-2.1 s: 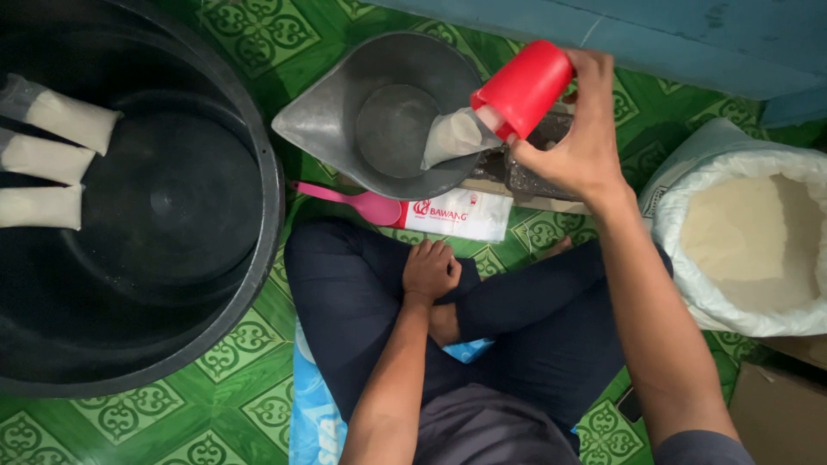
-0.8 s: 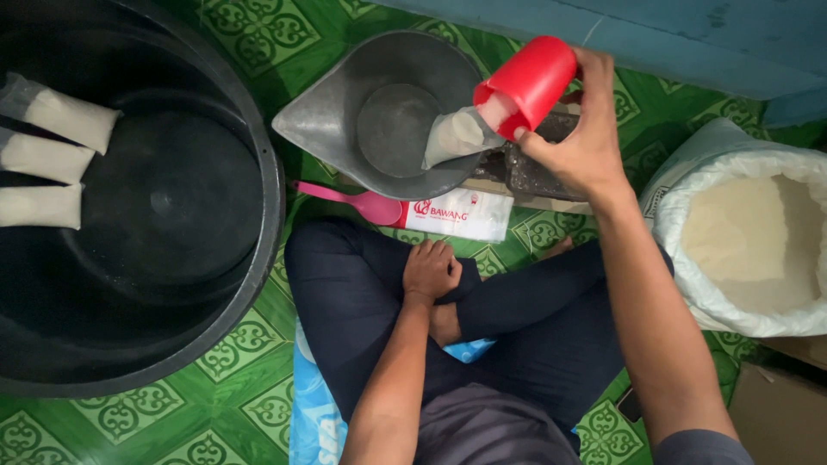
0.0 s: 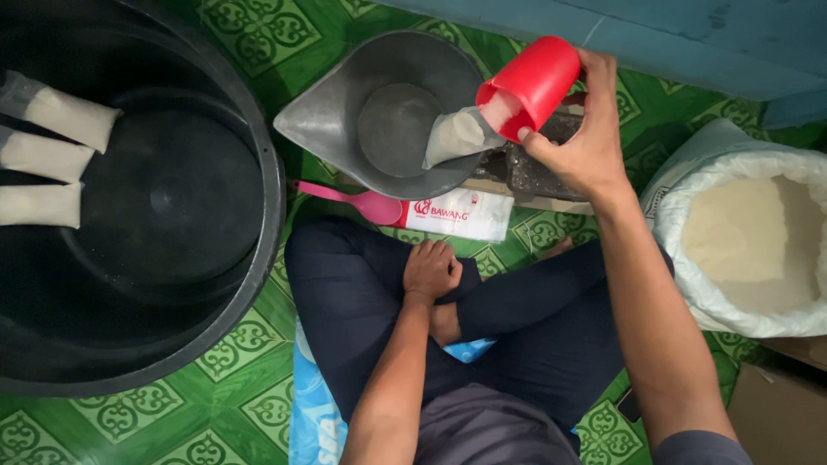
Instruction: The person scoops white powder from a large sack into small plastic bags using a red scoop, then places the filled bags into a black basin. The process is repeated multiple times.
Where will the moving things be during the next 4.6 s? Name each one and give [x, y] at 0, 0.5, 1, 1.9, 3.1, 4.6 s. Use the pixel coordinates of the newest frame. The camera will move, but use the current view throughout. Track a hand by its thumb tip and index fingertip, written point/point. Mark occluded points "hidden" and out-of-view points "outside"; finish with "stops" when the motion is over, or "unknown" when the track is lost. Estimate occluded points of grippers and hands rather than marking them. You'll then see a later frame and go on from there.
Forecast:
right hand: [521, 128]/[563, 55] [523, 129]/[563, 56] [508, 139]/[553, 59] [507, 136]/[552, 54] [513, 136]/[557, 59] [516, 132]/[557, 60]

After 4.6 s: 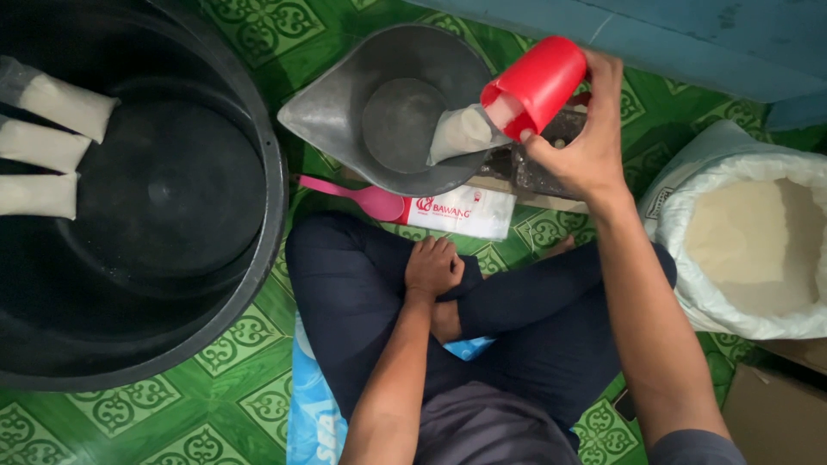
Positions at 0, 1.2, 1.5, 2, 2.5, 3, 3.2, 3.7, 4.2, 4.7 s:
right hand: [526, 130]/[571, 57] [527, 129]/[571, 58] [518, 137]/[564, 61] [515, 137]/[562, 60] [522, 130]/[569, 57] [524, 130]/[572, 57] [527, 129]/[573, 57] [515, 137]/[565, 59] [510, 137]/[562, 60] [528, 128]/[570, 58]

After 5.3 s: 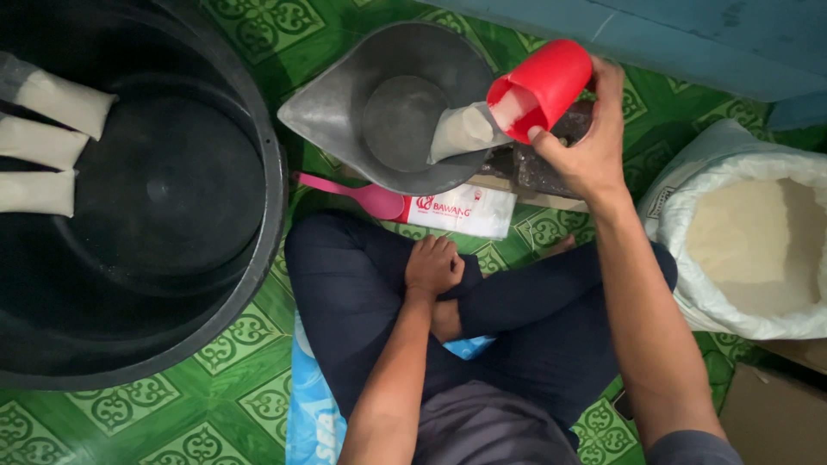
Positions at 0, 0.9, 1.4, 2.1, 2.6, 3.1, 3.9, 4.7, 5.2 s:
red plastic scoop: [539, 90] [712, 182] [783, 217] [720, 215] stops
small clear plastic bag: [464, 130] [464, 130] [464, 130] [464, 130] [481, 129] [475, 126] [444, 129] [197, 260] [87, 241]
left hand: [455, 257]/[449, 256] [451, 260]/[443, 259] [446, 259]/[438, 259] [513, 253]/[501, 275] [494, 166]/[492, 131] [482, 149]/[477, 149] [410, 140]/[401, 142] [160, 258]/[175, 265] [61, 245]/[68, 231]
right hand: [535, 127]/[577, 58] [722, 205]/[739, 164] [751, 229]/outside [746, 200]/[774, 167] [505, 130]/[515, 107] [495, 110]/[492, 103] [484, 105]/[481, 107] [194, 279]/[179, 234] [485, 240]/[499, 248]

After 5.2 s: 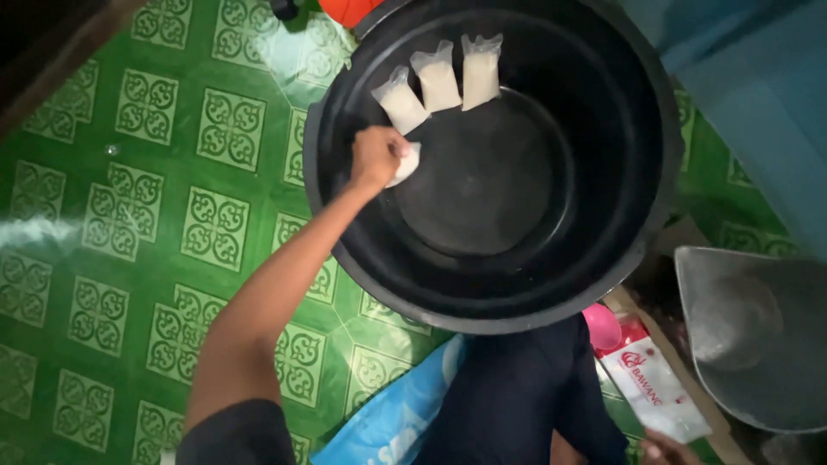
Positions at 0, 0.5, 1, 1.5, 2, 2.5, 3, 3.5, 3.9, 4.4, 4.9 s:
small clear plastic bag: [404, 161] [386, 141] [385, 143] [405, 153] [405, 153] [405, 153] [405, 153] [405, 153] [405, 153] hidden hidden
left hand: [395, 153]/[410, 150] [359, 135]/[368, 126] [361, 129]/[367, 107] [569, 270]/[554, 248] outside outside outside outside outside outside outside
right hand: [645, 427]/[658, 449] [619, 463]/[615, 444] [592, 432]/[587, 412] [657, 423]/[653, 406] [664, 402]/[687, 412] [672, 412]/[666, 412] outside outside outside outside outside

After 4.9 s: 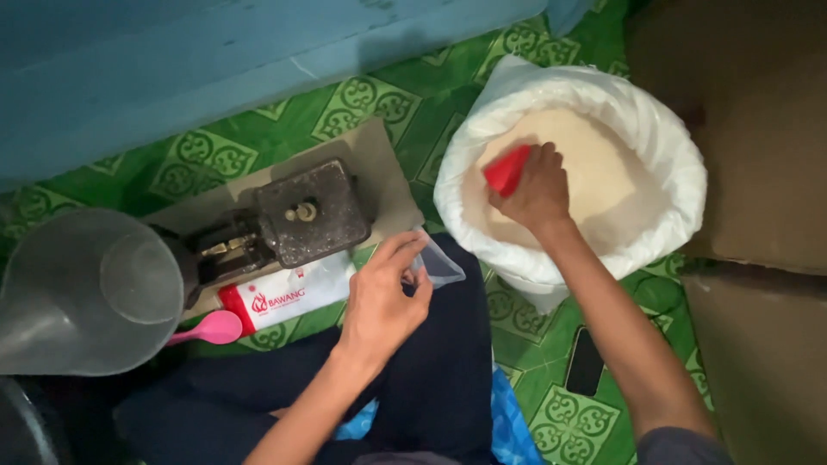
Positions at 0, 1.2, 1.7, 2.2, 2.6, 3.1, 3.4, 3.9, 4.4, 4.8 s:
red plastic scoop: [509, 169] [607, 180] [595, 183] [617, 164] [615, 159] [612, 155] [635, 173] [523, 157] [567, 185] [604, 197]
small clear plastic bag: [437, 262] [516, 197] [538, 192] [552, 180] [550, 176] [539, 183] [528, 188] [518, 185] [525, 193] [536, 199]
left hand: [419, 271]/[426, 242] [505, 204]/[506, 171] [534, 207]/[524, 174] [550, 195]/[530, 188] [543, 180]/[529, 183] [536, 201]/[546, 167] [513, 208]/[525, 167] [505, 211]/[518, 173] [507, 205]/[523, 185] [500, 215]/[502, 205]
right hand: [486, 198]/[534, 160] [605, 176]/[638, 165] [558, 189]/[630, 167] [563, 178]/[674, 149] [556, 173]/[672, 148] [554, 165]/[672, 137] [613, 166]/[662, 161] [523, 191]/[538, 141] [560, 189]/[583, 186] [601, 197]/[626, 197]

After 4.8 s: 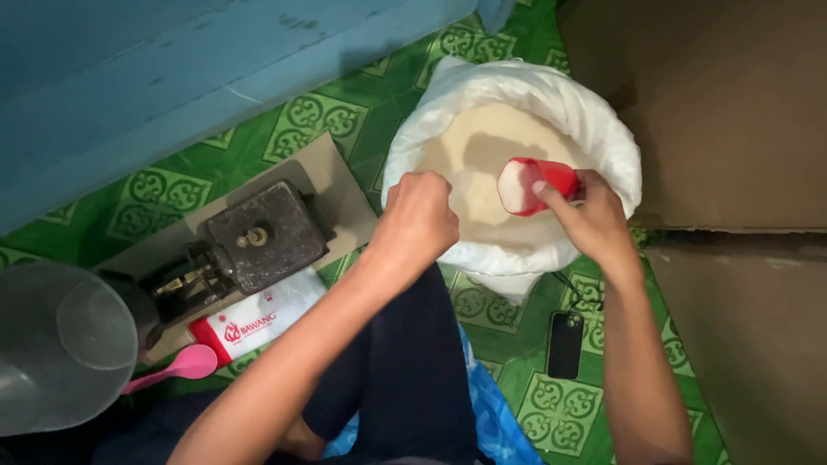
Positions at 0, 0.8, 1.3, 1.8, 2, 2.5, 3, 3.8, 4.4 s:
red plastic scoop: [538, 186] [540, 159] [535, 146] [517, 142] [542, 145] [504, 203] [504, 203] [504, 203] [501, 196]
small clear plastic bag: [474, 196] [480, 174] [482, 169] [473, 165] [478, 170] [473, 176] [472, 177] [472, 182] [463, 183]
left hand: [440, 216]/[444, 206] [490, 195]/[479, 154] [492, 193]/[485, 149] [479, 179]/[467, 180] [486, 190]/[478, 149] [470, 195]/[466, 156] [462, 179]/[460, 175] [455, 185]/[464, 160] [443, 188]/[452, 158]
right hand: [536, 186]/[564, 183] [503, 168]/[575, 144] [496, 168]/[582, 131] [476, 163]/[569, 123] [501, 151]/[589, 127] [531, 173]/[558, 166] [492, 168]/[487, 165] [495, 171]/[492, 170] [481, 216]/[533, 187]

